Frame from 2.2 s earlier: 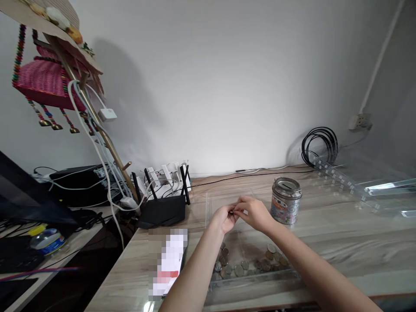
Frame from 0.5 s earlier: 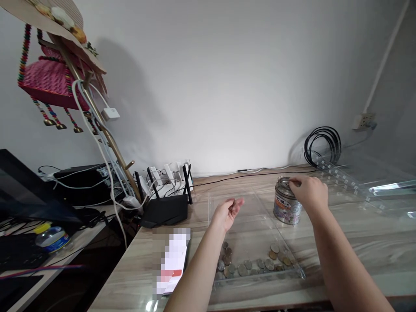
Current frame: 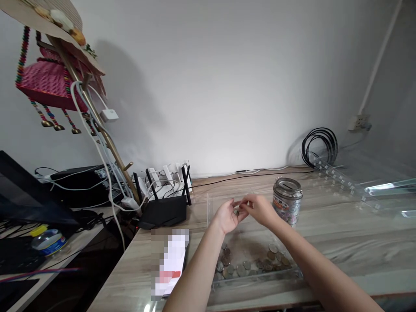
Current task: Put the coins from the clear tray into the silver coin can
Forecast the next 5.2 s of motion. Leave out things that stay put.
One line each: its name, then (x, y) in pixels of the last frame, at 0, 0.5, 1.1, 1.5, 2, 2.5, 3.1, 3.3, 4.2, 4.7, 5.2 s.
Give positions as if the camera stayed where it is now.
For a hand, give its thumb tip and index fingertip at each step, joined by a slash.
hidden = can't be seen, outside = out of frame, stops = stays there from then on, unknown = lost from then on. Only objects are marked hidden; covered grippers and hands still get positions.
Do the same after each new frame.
handful of mixed coins: hidden hidden hidden hidden hidden hidden hidden hidden (221, 266) (225, 266) (227, 242)
left hand: (235, 199)/(242, 201) (232, 201)/(238, 200) (228, 194)/(242, 199) (232, 201)/(238, 200) (237, 226)/(240, 228) (216, 250)/(222, 247) (219, 280)/(218, 272) (217, 280)/(224, 263) (215, 276)/(220, 279) (217, 278)/(225, 280) (226, 233)/(229, 232)
right hand: (246, 203)/(243, 204) (289, 184)/(290, 184) (242, 211)/(237, 212) (290, 185)/(290, 184) (258, 236)/(252, 228) (279, 254)/(274, 242) (289, 265)/(283, 259) (292, 268)/(284, 263) (284, 273)/(276, 269) (288, 268)/(282, 270) (220, 234)/(217, 227)

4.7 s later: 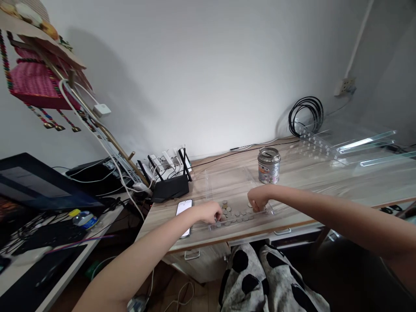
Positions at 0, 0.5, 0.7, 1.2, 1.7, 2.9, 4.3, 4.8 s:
handful of mixed coins: (218, 216) (219, 201) (208, 204) (196, 215) (210, 212) (202, 219) stops
left hand: (213, 223)/(218, 224) (218, 195)/(220, 194) (209, 199)/(208, 198) (195, 207)/(193, 206) (210, 204)/(208, 203) (202, 211)/(201, 208) stops
right hand: (263, 211)/(259, 213) (211, 194)/(209, 190) (220, 202)/(218, 199) (231, 221)/(227, 219) (227, 199)/(228, 197) (224, 222)/(222, 219) (233, 224)/(224, 222) (231, 224)/(223, 222)

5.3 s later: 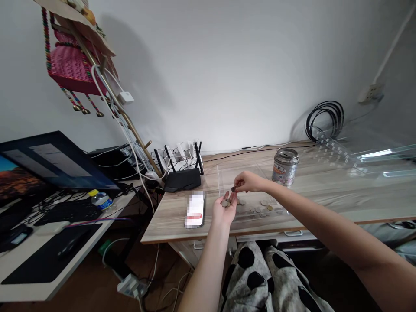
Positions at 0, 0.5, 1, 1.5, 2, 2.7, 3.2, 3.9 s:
handful of mixed coins: (226, 203) (234, 180) (230, 171) (237, 176) (235, 177) (238, 177) (230, 176) (235, 175)
silver coin: (234, 189) (239, 168) (284, 150) hidden hidden hidden hidden hidden
silver coin: hidden hidden hidden (244, 171) (278, 147) hidden hidden hidden
left hand: (224, 197)/(226, 192) (235, 175)/(237, 173) (231, 164)/(234, 167) (244, 170)/(243, 175) (238, 169)/(240, 174) (242, 172)/(242, 166) (231, 172)/(235, 170) (235, 171)/(238, 172)
right hand: (235, 192)/(235, 191) (240, 167)/(240, 169) (285, 150)/(287, 152) (277, 149)/(276, 146) (279, 149)/(277, 149) (242, 171)/(243, 177) (280, 143)/(279, 142) (242, 169)/(239, 169)

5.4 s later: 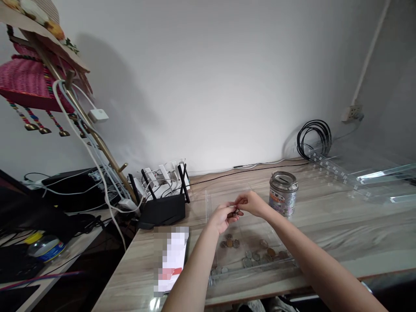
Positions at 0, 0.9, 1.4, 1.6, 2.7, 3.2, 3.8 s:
left hand: (237, 207)/(240, 205) (231, 205)/(234, 201) (231, 207)/(235, 203) (232, 205)/(233, 202) (235, 208)/(236, 203) (238, 206)/(238, 199) (227, 206)/(229, 201)
right hand: (236, 206)/(233, 206) (235, 203)/(234, 203) (284, 175)/(283, 175) (286, 176)/(286, 175) (284, 177)/(282, 176) (235, 204)/(234, 207) (290, 179)/(285, 177)

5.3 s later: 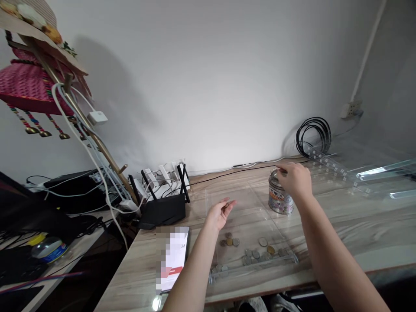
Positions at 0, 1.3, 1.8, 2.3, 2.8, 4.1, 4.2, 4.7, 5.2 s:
handful of mixed coins: (224, 209) (229, 209) (234, 209) (232, 214) (232, 210) (232, 209) (231, 209) stops
left hand: (227, 203)/(228, 199) (230, 206)/(233, 200) (234, 213)/(238, 204) (236, 207)/(239, 204) (234, 199)/(234, 192) (235, 201)/(239, 198) (232, 201)/(237, 199) (227, 203)/(228, 198) (229, 199)/(234, 203)
right hand: (278, 172)/(275, 168) (273, 173)/(273, 171) (239, 211)/(237, 210) (287, 175)/(284, 174) (235, 197)/(234, 202) (234, 201)/(233, 203) (246, 189)/(244, 190) (283, 174)/(282, 174) (232, 210)/(229, 210)

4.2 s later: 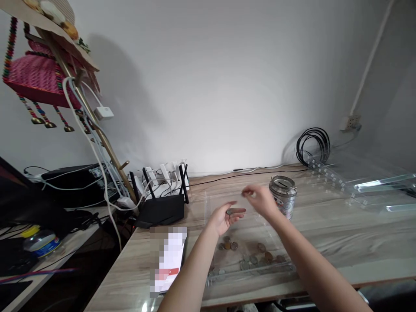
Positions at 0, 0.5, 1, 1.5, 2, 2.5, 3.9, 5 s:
small silver coin: hidden hidden hidden (226, 211) (226, 210) (262, 179) hidden hidden
left hand: (232, 203)/(237, 202) (226, 205)/(228, 200) (229, 201)/(234, 205) (229, 203)/(236, 203) (223, 198)/(234, 201) (221, 194)/(236, 196) (222, 253)/(224, 249) (235, 249)/(239, 242)
right hand: (246, 192)/(244, 193) (284, 180)/(282, 180) (232, 212)/(228, 212) (281, 183)/(285, 186) (270, 179)/(270, 177) (265, 181)/(263, 180) (232, 250)/(226, 242) (254, 254)/(253, 250)

